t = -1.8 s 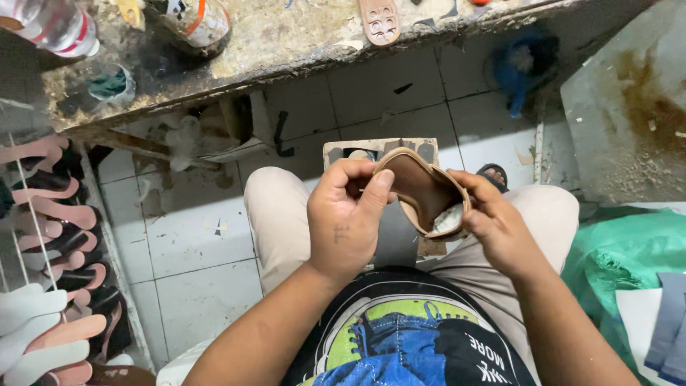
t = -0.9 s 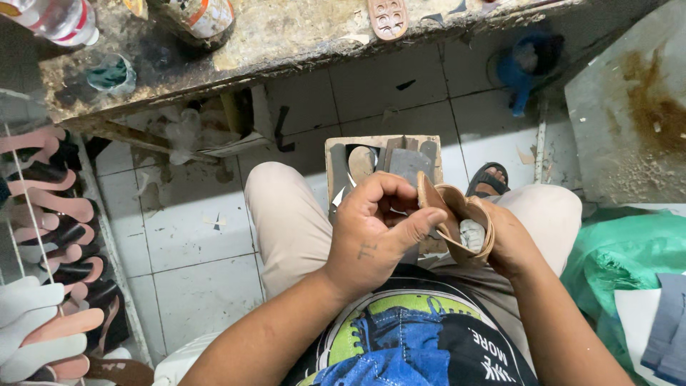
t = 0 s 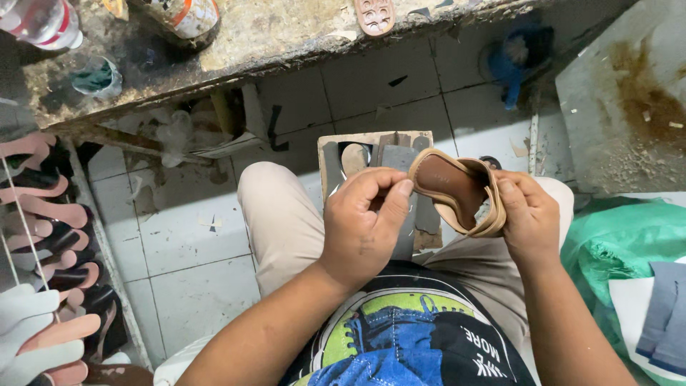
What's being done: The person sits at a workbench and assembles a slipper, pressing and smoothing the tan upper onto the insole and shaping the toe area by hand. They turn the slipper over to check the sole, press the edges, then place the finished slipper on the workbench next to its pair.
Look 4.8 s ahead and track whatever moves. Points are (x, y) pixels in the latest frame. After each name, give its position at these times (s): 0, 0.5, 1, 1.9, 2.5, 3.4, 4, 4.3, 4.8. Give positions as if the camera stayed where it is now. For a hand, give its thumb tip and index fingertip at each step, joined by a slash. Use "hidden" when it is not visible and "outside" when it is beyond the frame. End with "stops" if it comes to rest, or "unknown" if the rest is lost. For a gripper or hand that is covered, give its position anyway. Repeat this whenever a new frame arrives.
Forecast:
tan loafer-style slipper: (459, 195) (451, 201) (451, 205) (422, 114) (365, 120) (372, 130) (391, 131) (378, 136) (385, 133)
left hand: (407, 188)/(403, 182) (359, 162)/(366, 170) (360, 166)/(361, 156) (420, 214)/(381, 162) (388, 190)/(401, 174) (404, 198)/(398, 179) (398, 198)/(406, 182) (393, 193)/(396, 174) (406, 202)/(405, 179)
right hand: (504, 184)/(490, 181) (502, 188)/(476, 189) (496, 191)/(472, 194) (437, 184)/(428, 186) (427, 232)/(429, 212) (438, 218)/(443, 211) (460, 202)/(467, 197) (424, 225)/(447, 215) (433, 226)/(460, 221)

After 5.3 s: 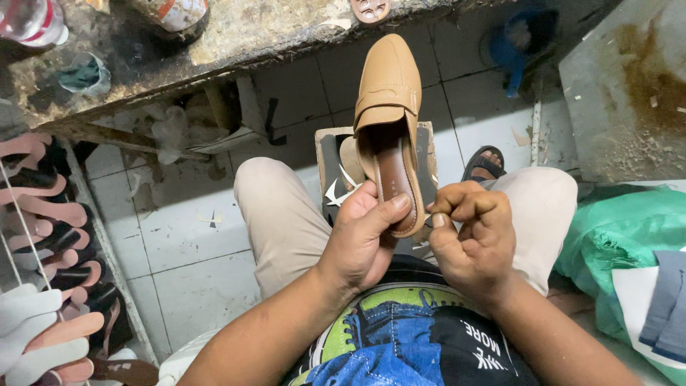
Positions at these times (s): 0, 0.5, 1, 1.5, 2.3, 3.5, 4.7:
tan loafer-style slipper: (389, 131) (385, 126) (360, 125) (378, 126) (405, 186) (412, 180) (391, 171)
left hand: (400, 198)/(408, 181) (401, 197)/(409, 180) (420, 204)/(426, 195) (409, 201)/(436, 206) (346, 157)/(367, 127) (331, 160)/(332, 154) (349, 182)/(320, 146)
right hand: (436, 222)/(460, 213) (427, 232)/(449, 225) (430, 216)/(441, 204) (457, 193)/(440, 191) (456, 216)/(443, 204) (525, 187)/(494, 174) (475, 200)/(487, 187)

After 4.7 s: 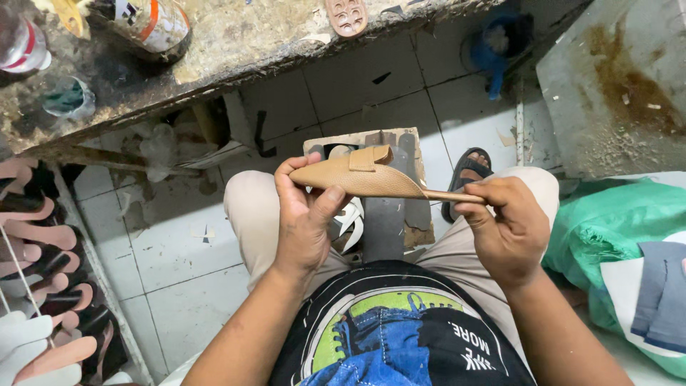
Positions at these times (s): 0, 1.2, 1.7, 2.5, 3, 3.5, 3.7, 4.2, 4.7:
tan loafer-style slipper: (375, 179) (391, 208) (410, 48) outside stops
pinkish-brown rubber outsole: (345, 14) (345, 14) (345, 14) (316, 19) (341, 135) (357, 146) (367, 150) (379, 136) (374, 161)
left hand: (336, 191)/(307, 157) (325, 184)/(334, 176) (294, 161)/(310, 155) (298, 151)/(324, 142) (347, 163)/(342, 129) (371, 187)/(353, 144) (375, 190)/(361, 149) (381, 186)/(367, 147) (357, 171)/(377, 162)
right hand: (460, 203)/(471, 189) (467, 206)/(457, 194) (471, 95)/(466, 80) (360, 70)/(351, 79) (402, 192)/(395, 176) (398, 188)/(394, 186) (397, 187)/(394, 184) (395, 194)/(399, 185) (413, 197)/(406, 171)

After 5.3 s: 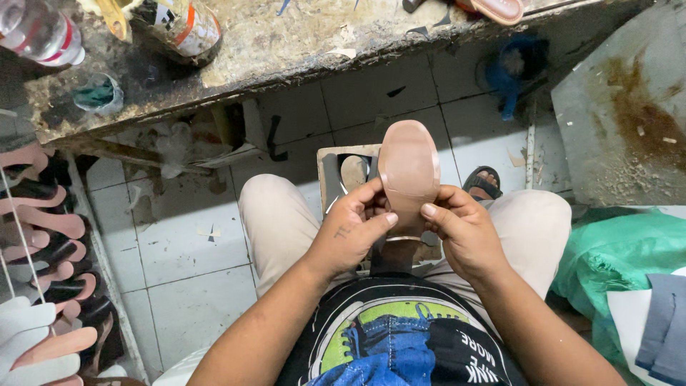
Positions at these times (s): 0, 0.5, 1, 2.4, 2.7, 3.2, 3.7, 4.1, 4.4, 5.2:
tan loafer-style slipper: (493, 9) (493, 9) (493, 9) outside (396, 157) (406, 192) (406, 200) (392, 200) (392, 207) (399, 203)
pinkish-brown rubber outsole: (407, 188) (403, 188) (382, 178) (395, 38) stops
left hand: (395, 216)/(404, 183) (382, 203)/(394, 194) (391, 205)/(392, 172) (318, 200)/(329, 184) (292, 171)/(306, 140) (338, 194)/(339, 161) (333, 197)/(332, 169) (348, 196)/(324, 170) (343, 192)/(325, 180) (329, 190)/(312, 174)
right hand: (429, 208)/(423, 193) (424, 212)/(416, 198) (398, 245)/(391, 218) (521, 21)/(513, 13) (480, 173)/(465, 166) (485, 202)/(472, 187) (484, 213)/(478, 192) (472, 224)/(471, 198) (470, 224)/(470, 196) (508, 213)/(478, 184)

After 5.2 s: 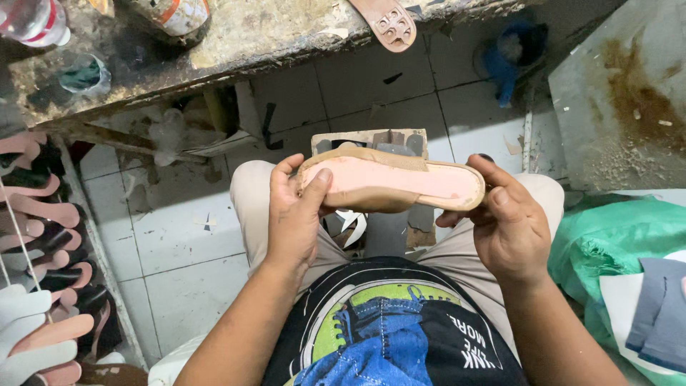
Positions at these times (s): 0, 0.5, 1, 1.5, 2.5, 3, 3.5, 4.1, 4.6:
tan loafer-style slipper: (388, 181) (396, 197) (387, 205) (401, 219) (431, 203) (430, 207) (438, 188) (422, 177) (407, 181)
left hand: (321, 174)/(305, 158) (320, 176)/(337, 190) (320, 178)/(343, 187) (352, 197)/(355, 170) (425, 212)/(424, 182) (421, 214)/(424, 179) (424, 216)/(435, 185) (417, 224)/(441, 202) (428, 226)/(439, 200)
right hand: (500, 194)/(471, 166) (496, 193)/(485, 185) (468, 215)/(488, 202) (459, 208)/(466, 196) (449, 202)/(433, 180) (454, 207)/(445, 192) (444, 220)/(459, 205) (440, 223)/(454, 221) (442, 220)/(451, 218)

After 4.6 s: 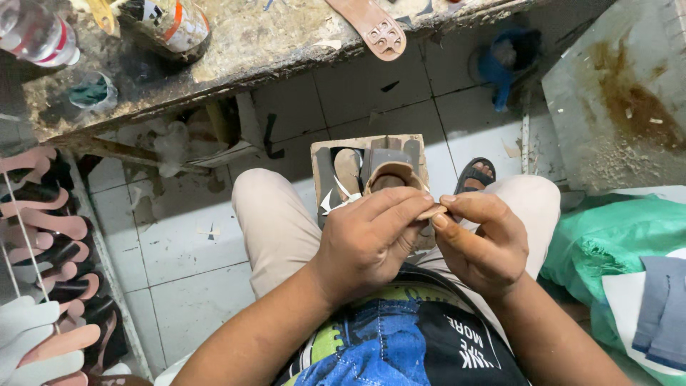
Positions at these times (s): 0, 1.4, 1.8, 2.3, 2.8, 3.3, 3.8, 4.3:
tan loafer-style slipper: (399, 182) (413, 222) (388, 199) (380, 184) (388, 161) (405, 202) (394, 190) (401, 215)
left hand: (420, 225)/(428, 199) (397, 213)/(384, 183) (346, 168)/(338, 140) (298, 157)/(304, 141) (342, 170)/(397, 162) (371, 194)/(404, 171) (342, 188)/(372, 160) (382, 215)/(400, 164)
right hand: (435, 220)/(442, 217) (428, 246)/(422, 199) (440, 222)/(421, 193) (454, 210)/(433, 195) (403, 237)/(393, 229) (459, 205)/(453, 181) (451, 198)/(437, 187) (450, 243)/(408, 210)

